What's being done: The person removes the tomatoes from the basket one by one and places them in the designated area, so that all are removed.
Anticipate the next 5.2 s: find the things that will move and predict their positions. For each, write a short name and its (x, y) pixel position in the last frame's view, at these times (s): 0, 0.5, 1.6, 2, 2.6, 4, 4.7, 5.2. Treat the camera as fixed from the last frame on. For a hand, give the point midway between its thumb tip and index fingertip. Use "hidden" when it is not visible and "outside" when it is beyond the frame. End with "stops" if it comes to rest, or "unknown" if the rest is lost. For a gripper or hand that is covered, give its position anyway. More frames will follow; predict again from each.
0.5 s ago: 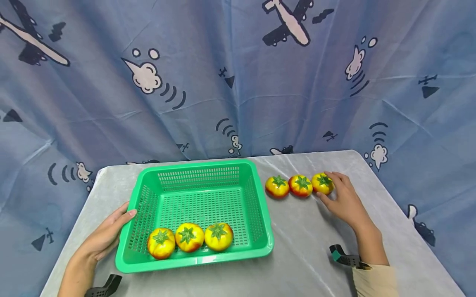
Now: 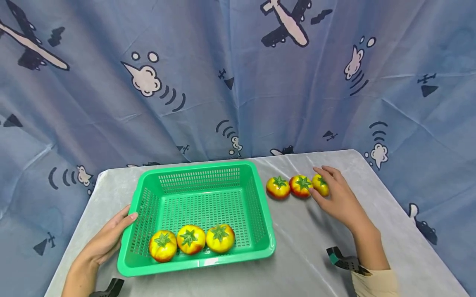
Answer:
yellow-red tomato: (221, 238) (221, 238) (221, 238) (221, 238) (221, 238) (219, 240) (221, 227) (225, 226)
right hand: (318, 179) (298, 181) (249, 199) (235, 209) (222, 217) (225, 241) (224, 228) (228, 228)

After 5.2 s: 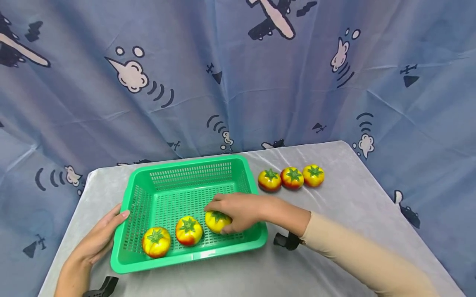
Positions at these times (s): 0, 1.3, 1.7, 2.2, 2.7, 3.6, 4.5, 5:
yellow-red tomato: (218, 220) (225, 211) (238, 201) (256, 185) (272, 187) (276, 199) stops
right hand: (221, 221) (227, 213) (239, 202) (259, 186) (275, 187) (279, 198) stops

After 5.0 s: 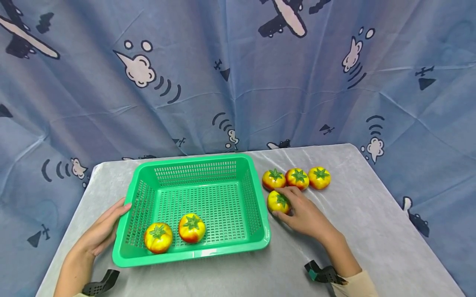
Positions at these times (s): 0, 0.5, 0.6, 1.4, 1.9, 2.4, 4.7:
right hand: (283, 200) (284, 200) (284, 200) (285, 194) (272, 189) (242, 192) (191, 234)

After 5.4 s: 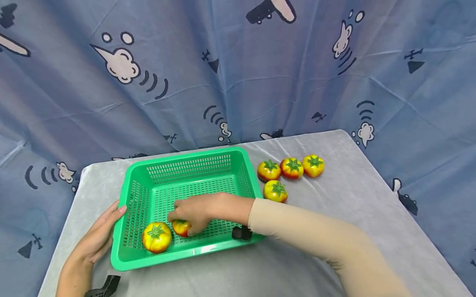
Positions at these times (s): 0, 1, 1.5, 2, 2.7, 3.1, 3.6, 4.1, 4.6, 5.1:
yellow-red tomato: (184, 224) (199, 209) (214, 193) (233, 186) (262, 182) (277, 183) (288, 180) (296, 181) (296, 186) (297, 187)
right hand: (189, 228) (204, 214) (218, 198) (237, 190) (267, 184) (282, 183) (292, 180) (299, 180) (300, 183) (300, 185)

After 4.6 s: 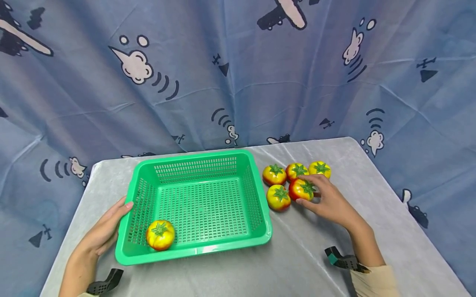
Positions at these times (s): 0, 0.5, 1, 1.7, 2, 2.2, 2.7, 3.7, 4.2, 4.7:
right hand: (305, 188) (305, 190) (304, 192) (306, 191) (305, 191) (304, 190) (291, 185) (263, 179) (247, 181) (229, 191)

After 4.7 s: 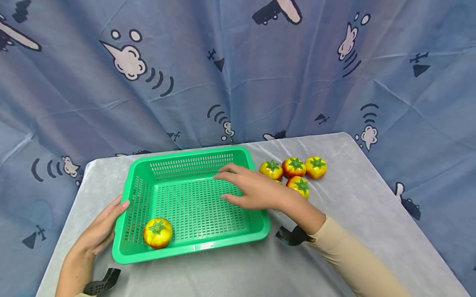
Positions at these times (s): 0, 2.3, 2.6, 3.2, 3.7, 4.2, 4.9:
yellow-red tomato: (158, 233) (158, 233) (155, 233) (156, 234) (164, 218) (171, 210) (186, 207)
right hand: (226, 187) (163, 229) (161, 234) (158, 237) (170, 220) (176, 212) (191, 208)

